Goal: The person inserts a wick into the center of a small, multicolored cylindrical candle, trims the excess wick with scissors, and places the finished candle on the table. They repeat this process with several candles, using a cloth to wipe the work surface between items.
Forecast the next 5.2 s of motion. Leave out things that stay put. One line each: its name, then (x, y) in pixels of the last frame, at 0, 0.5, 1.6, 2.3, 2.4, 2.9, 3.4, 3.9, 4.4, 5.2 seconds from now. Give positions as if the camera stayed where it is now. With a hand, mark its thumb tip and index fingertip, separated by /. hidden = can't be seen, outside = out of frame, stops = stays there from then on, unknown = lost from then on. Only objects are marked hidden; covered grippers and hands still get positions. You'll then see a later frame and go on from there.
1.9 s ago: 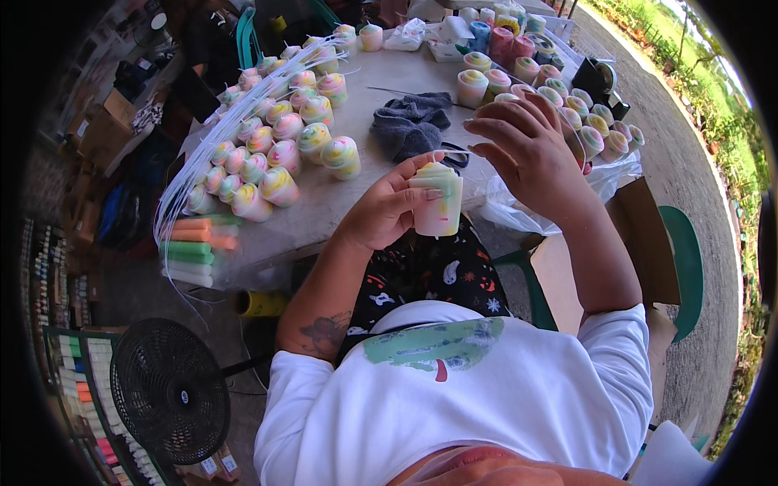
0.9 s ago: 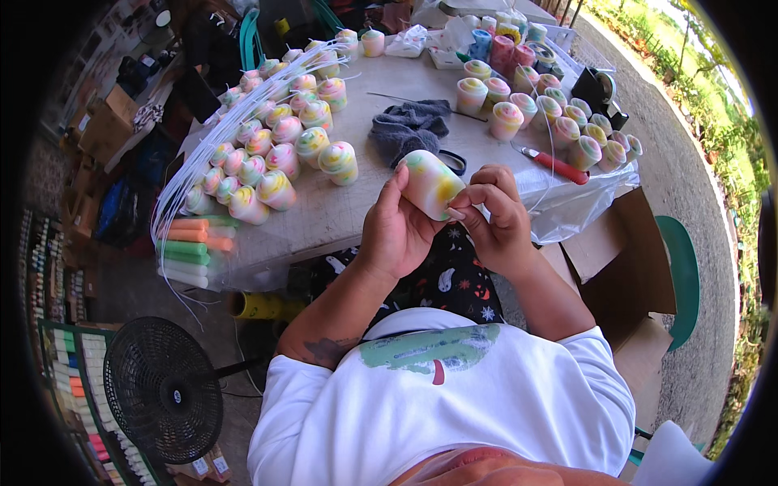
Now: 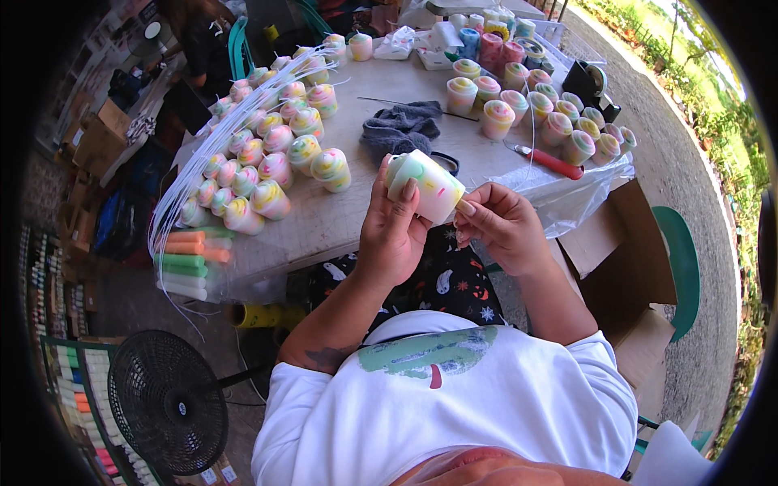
pastel swirl candle: (427, 187) (424, 185) (427, 186) (433, 191) (432, 191) (429, 187) (432, 191) (424, 195) (391, 202) (411, 195)
dark-handled scissors: (444, 162) (444, 162) (444, 162) (444, 162) (444, 162) (444, 162) (444, 162) (444, 162) (444, 162) (507, 179)
long white wick: (534, 146) (539, 146) (540, 146) (543, 146) (542, 145) (541, 145) (541, 146) (540, 150) (494, 223) (506, 230)
left hand: (399, 181)/(416, 162) (389, 174)/(418, 166) (391, 176)/(424, 167) (393, 177)/(432, 170) (395, 177)/(432, 171) (392, 178)/(426, 168) (396, 180)/(429, 170) (399, 178)/(425, 172) (364, 177)/(393, 186) (378, 172)/(414, 178)
right hand: (470, 201)/(462, 205) (461, 210)/(461, 198) (460, 207)/(459, 200) (466, 211)/(460, 205) (465, 211)/(459, 205) (454, 217)/(467, 201) (462, 210)/(468, 203) (446, 223)/(442, 180) (452, 161)/(451, 157) (520, 189)/(516, 176)

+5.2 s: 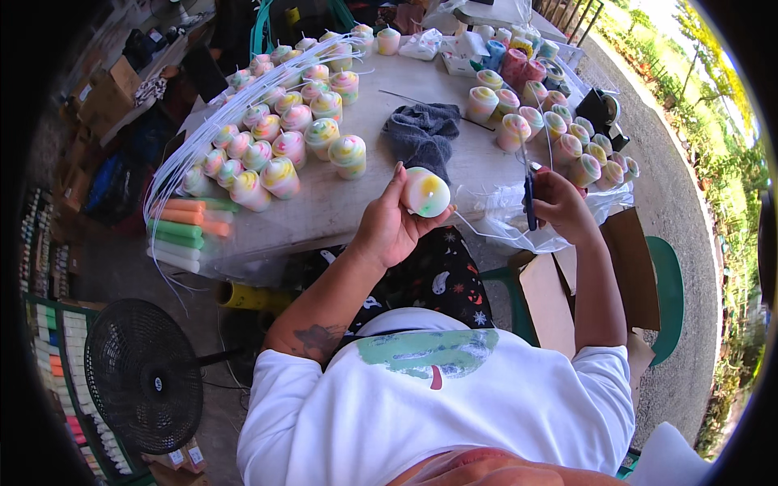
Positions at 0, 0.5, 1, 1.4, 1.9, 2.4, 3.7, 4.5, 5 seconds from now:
pastel swirl candle: (424, 192) (443, 187) (446, 187) (448, 188) (418, 191) (389, 245) (291, 192) (314, 151) (317, 155)
dark-handled scissors: (529, 188) (529, 195) (532, 195) (539, 195) (551, 202) (466, 253) (474, 140) (481, 148) (481, 148)
long white wick: (504, 239) (550, 148) (549, 145) (549, 147) (485, 215) (507, 205) (454, 249) (546, 190) (584, 186)
left hand: (396, 165)/(429, 176) (413, 169)/(446, 175) (423, 172)/(451, 175) (420, 168)/(446, 170) (407, 159)/(426, 148) (377, 237)/(422, 176) (322, 195)/(269, 169) (352, 174)/(319, 133) (467, 167)/(466, 109)
right hand: (527, 201)/(524, 188) (489, 217)/(494, 189) (485, 221)/(490, 189) (497, 224)/(503, 191) (533, 256)/(514, 229) (481, 289)/(460, 276) (480, 157)/(496, 146) (440, 261)/(432, 256) (544, 210)/(541, 204)

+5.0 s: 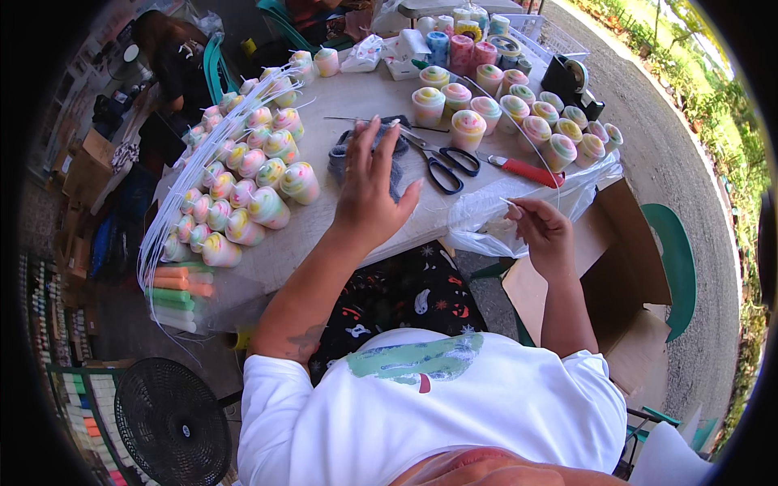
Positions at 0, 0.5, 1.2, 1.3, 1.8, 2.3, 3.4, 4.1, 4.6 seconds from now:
pastel swirl candle: (428, 106) (425, 104) (372, 205) (363, 227) (350, 227) (321, 222) (316, 231) (304, 255) (370, 282)
long white wick: (554, 176) (551, 165) (518, 171) (513, 173) (494, 187) (512, 216) (456, 291) stops
thin metal rod: (379, 122) (379, 122) (379, 122) (379, 122) (379, 122) (379, 122) hidden (388, 259) (329, 279)
left hand: (417, 185)/(396, 126) (435, 105)/(406, 78) (368, 201)/(346, 157) (322, 204)/(355, 181) (304, 214)/(346, 196) (279, 206)/(334, 198) (344, 242)/(319, 202) (325, 252)/(286, 219) (382, 276)/(365, 231)
right hand: (512, 213)/(508, 206) (538, 209)/(535, 199) (457, 218)/(455, 208) (441, 227)/(440, 217) (403, 256)/(399, 248) (404, 294)/(399, 284) (427, 95)/(424, 88) (516, 258)/(487, 249) (456, 283)/(442, 268)

